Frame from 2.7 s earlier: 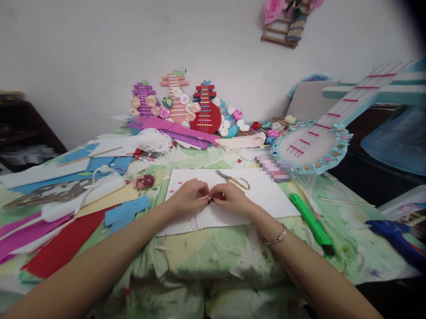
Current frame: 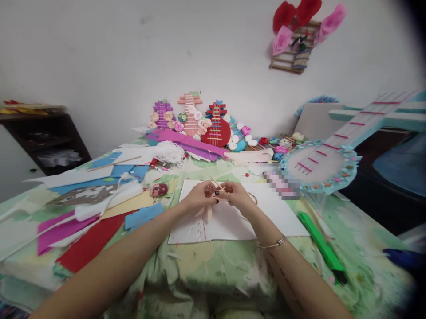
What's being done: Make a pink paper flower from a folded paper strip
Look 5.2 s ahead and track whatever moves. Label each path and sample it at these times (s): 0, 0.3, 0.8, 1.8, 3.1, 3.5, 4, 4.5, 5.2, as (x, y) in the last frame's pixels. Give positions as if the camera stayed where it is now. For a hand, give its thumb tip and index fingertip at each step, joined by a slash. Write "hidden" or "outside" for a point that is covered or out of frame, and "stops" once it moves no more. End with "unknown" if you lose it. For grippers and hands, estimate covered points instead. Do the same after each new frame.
pink paper flower: (208, 206) (215, 205) (217, 200) (219, 206) (217, 202) stops
thin wooden skewer: (230, 196) (229, 189) (234, 192) (234, 192) (234, 191) (236, 192) (242, 192) stops
left hand: (218, 201)/(217, 195) (225, 199)/(223, 197) (224, 196)/(224, 192) (227, 202)/(220, 199) (222, 195)/(215, 195) (222, 192)/(221, 190) (222, 193)/(221, 186) (220, 191)/(220, 186) (220, 189)/(219, 187)
right hand: (217, 194)/(218, 193) (225, 194)/(225, 192) (226, 195)/(226, 195) (224, 197)/(226, 194) (224, 195)/(228, 196) (227, 187)/(225, 195) (231, 191)/(224, 189) (231, 190)/(220, 184) (230, 191)/(220, 184)

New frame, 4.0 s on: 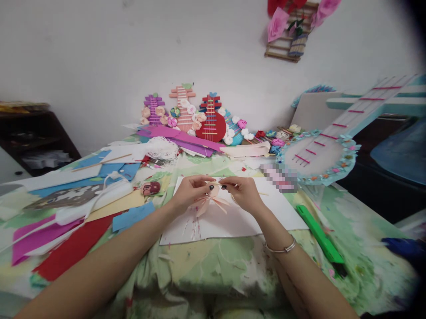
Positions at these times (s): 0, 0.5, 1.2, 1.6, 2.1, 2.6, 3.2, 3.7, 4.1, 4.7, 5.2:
left hand: (216, 188)/(216, 181) (214, 187)/(214, 181) (214, 185)/(213, 183) (215, 187)/(213, 185) (217, 190)/(216, 191) (218, 191)/(217, 191) (219, 194)/(216, 194) (219, 194)/(215, 193) (216, 189)/(214, 193) (214, 188)/(213, 200) (215, 191)/(214, 203)
right hand: (227, 186)/(219, 184) (226, 185)/(213, 179) (225, 186)/(213, 180) (224, 187)/(219, 188) (220, 187)/(223, 193) (221, 188)/(223, 192) (222, 188)/(224, 192) (220, 189)/(224, 191) (220, 189)/(223, 191) (221, 192)/(218, 193) (224, 196)/(225, 197)

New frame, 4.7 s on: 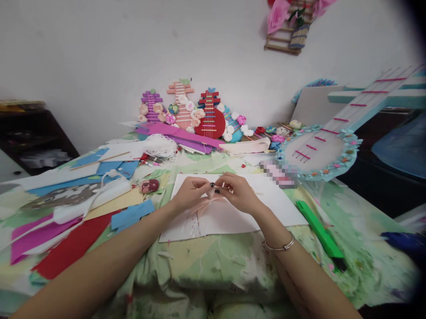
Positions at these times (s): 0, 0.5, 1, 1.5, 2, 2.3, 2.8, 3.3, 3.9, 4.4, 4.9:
left hand: (213, 185)/(212, 197) (214, 188)/(213, 200) (218, 190)/(216, 191) (218, 191)/(216, 194) (218, 188)/(216, 192) (217, 187)/(215, 189) (217, 189)/(216, 190) (217, 190)/(215, 193) (218, 191)/(216, 194) (213, 186)/(206, 185) (218, 191)/(209, 184)

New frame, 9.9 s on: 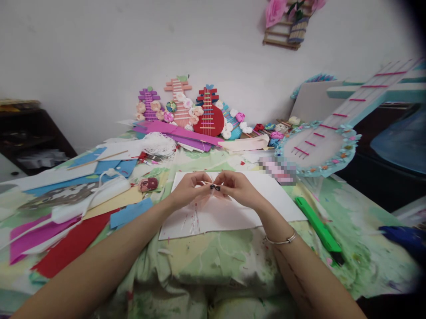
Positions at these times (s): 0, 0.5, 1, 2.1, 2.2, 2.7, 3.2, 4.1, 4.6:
left hand: (216, 187)/(212, 188) (216, 189)/(213, 187) (215, 187)/(211, 186) (215, 191)/(209, 186) (215, 191)/(209, 187) (215, 189)/(213, 186) (216, 190)/(211, 185) (213, 186)/(212, 184) (208, 182)/(205, 183)

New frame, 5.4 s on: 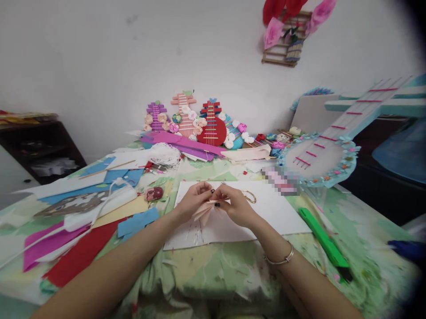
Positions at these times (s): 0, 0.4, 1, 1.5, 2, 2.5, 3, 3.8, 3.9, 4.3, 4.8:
pink paper flower: (206, 210) (209, 203) (209, 205) (216, 197) (215, 199) (213, 200) stops
right hand: (218, 203)/(216, 203) (222, 197)/(218, 199) (221, 201)/(217, 203) (226, 193)/(223, 193) (224, 196)/(221, 196) (224, 196)/(221, 196) (224, 197)/(221, 198) (220, 199)/(218, 199) (222, 199)/(220, 198) (219, 198)/(220, 197) (217, 197)/(222, 197)

